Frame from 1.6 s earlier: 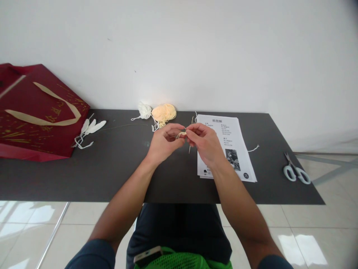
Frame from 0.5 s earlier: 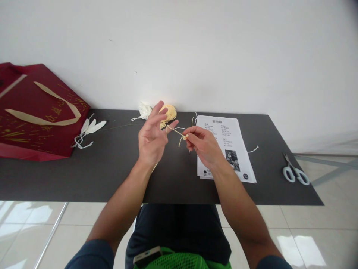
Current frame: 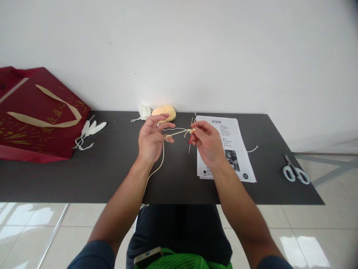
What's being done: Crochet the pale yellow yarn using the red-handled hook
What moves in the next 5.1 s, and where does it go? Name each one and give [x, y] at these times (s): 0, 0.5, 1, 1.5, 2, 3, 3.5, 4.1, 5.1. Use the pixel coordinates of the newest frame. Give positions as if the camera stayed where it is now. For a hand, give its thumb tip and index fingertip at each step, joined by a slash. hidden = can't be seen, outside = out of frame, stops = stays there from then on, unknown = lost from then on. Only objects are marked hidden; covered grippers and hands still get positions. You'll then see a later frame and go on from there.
red-handled crochet hook: [190, 148] [190, 148] [190, 148] [190, 148] [190, 148] [192, 133] [186, 129] [185, 133] [203, 131]
pale yellow yarn crochet piece: [191, 132] [188, 138] [188, 136] [185, 132] [179, 132] [178, 130] [179, 124] [178, 125] [175, 125]
left hand: [167, 138]/[166, 121] [166, 140]/[172, 121] [169, 135]/[166, 109] [174, 144]/[187, 131] [182, 134]/[181, 128] [181, 131]/[178, 127] [185, 129]/[184, 124] [184, 129]/[183, 124] [178, 127]/[175, 123]
right hand: [191, 128]/[192, 128] [187, 132]/[189, 131] [187, 131]/[189, 130] [187, 129]/[188, 129] [180, 132]/[181, 132] [193, 135]/[194, 137] [187, 132]/[185, 135] [185, 135]/[184, 136] [197, 128]/[196, 127]

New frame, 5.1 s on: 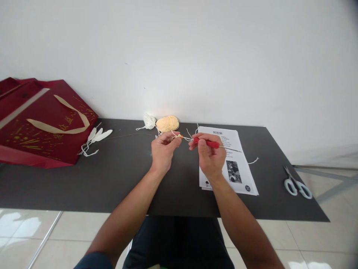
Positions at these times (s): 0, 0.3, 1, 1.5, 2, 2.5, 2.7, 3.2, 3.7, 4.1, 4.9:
red-handled crochet hook: [206, 143] [206, 143] [199, 142] [197, 143] [197, 143] [199, 143] [200, 144] [199, 143] stops
pale yellow yarn crochet piece: [180, 136] [180, 136] [182, 141] [182, 141] [183, 141] [184, 142] [185, 143] [185, 143] [184, 141] stops
left hand: [182, 138]/[179, 133] [182, 139]/[179, 134] [184, 142]/[180, 129] [187, 144]/[180, 128] [186, 143]/[179, 128] [186, 144]/[180, 129] [184, 141]/[180, 131] [185, 141]/[181, 133] [188, 145]/[180, 130] [185, 142]/[174, 127] [186, 145]/[175, 128]
right hand: [201, 140]/[200, 138] [200, 141]/[199, 139] [189, 142]/[194, 139] [186, 144]/[192, 141] [187, 143]/[193, 140] [187, 143]/[194, 140] [188, 143]/[196, 141] [189, 142]/[195, 140] [188, 143]/[195, 140] stops

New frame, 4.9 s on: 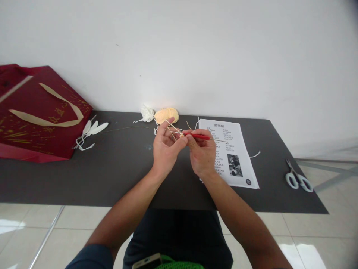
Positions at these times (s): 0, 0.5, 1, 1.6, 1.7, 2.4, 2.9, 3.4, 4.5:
red-handled crochet hook: [199, 136] [198, 135] [199, 134] [199, 134] [201, 134] [209, 132] [210, 136] stops
left hand: [187, 138]/[175, 120] [187, 137]/[174, 121] [183, 137]/[174, 122] [187, 137]/[171, 122] [186, 137]/[171, 122] [182, 136]/[168, 122] [180, 135]/[165, 123] [180, 135]/[165, 124] [179, 136]/[164, 126]
right hand: [187, 137]/[193, 134] [187, 135]/[194, 133] [188, 134]/[194, 132] [189, 135]/[195, 132] [191, 135]/[196, 132] [198, 133]/[205, 131] [197, 136]/[205, 134] stops

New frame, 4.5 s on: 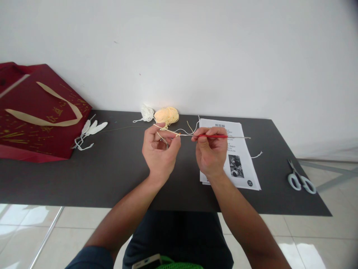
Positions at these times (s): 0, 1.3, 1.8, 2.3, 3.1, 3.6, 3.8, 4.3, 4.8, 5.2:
red-handled crochet hook: [213, 136] [213, 141] [212, 144] [200, 159] [205, 147] [199, 159] [205, 145] [211, 141] [212, 138] [214, 138]
right hand: [199, 137]/[208, 135] [196, 140]/[206, 139] [194, 141]/[205, 142] [185, 152]/[190, 153] [191, 144]/[196, 142] [186, 152]/[190, 150] [191, 142]/[198, 140] [196, 140]/[203, 138] [201, 138]/[206, 136] [203, 138]/[208, 136]

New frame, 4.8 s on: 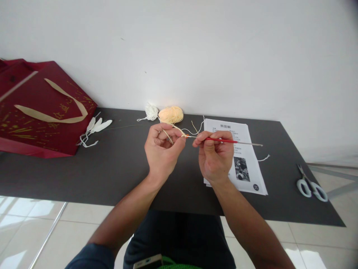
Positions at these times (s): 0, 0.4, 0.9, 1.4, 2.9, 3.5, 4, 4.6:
red-handled crochet hook: [220, 140] [222, 140] [224, 143] [218, 155] [200, 167] [209, 153] [204, 161] [205, 160]
left hand: [185, 136]/[171, 129] [186, 136]/[171, 129] [186, 138]/[171, 131] [183, 138]/[170, 135] [182, 135]/[168, 132] [182, 135]/[167, 131] [183, 135]/[169, 131] [182, 139]/[184, 132]
right hand: [208, 139]/[214, 137] [211, 139]/[215, 138] [208, 141]/[214, 140] [200, 148]/[208, 147] [188, 158]/[191, 155] [196, 147]/[202, 145] [192, 152]/[196, 150] [193, 152]/[197, 149]

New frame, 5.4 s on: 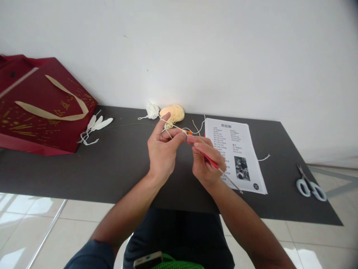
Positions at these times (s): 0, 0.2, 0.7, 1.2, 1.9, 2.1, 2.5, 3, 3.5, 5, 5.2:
red-handled crochet hook: [209, 159] [206, 161] [205, 155] [211, 137] [216, 147] [211, 150] [221, 139] [226, 143] [208, 150] [203, 148] [209, 136]
pale yellow yarn crochet piece: [187, 133] [187, 132] [185, 132] [186, 133] [188, 138] [188, 136] [189, 141] [190, 148] [188, 144] [185, 139] [183, 137]
left hand: [187, 133]/[171, 113] [186, 132]/[172, 116] [185, 132]/[174, 117] [187, 135]/[176, 119] [187, 137]/[177, 120] [186, 136]/[174, 118] [188, 140]/[180, 118] [190, 148]/[192, 126] [189, 144]/[188, 130] [182, 140]/[180, 131] [180, 139]/[179, 131]
right hand: [192, 150]/[198, 145] [190, 151]/[195, 146] [190, 148]/[194, 143] [202, 137]/[203, 135] [199, 144]/[199, 142] [196, 146]/[194, 144] [203, 140]/[205, 138] [205, 146]/[205, 146] [197, 150]/[193, 150] [195, 146]/[190, 144] [196, 135]/[193, 134]

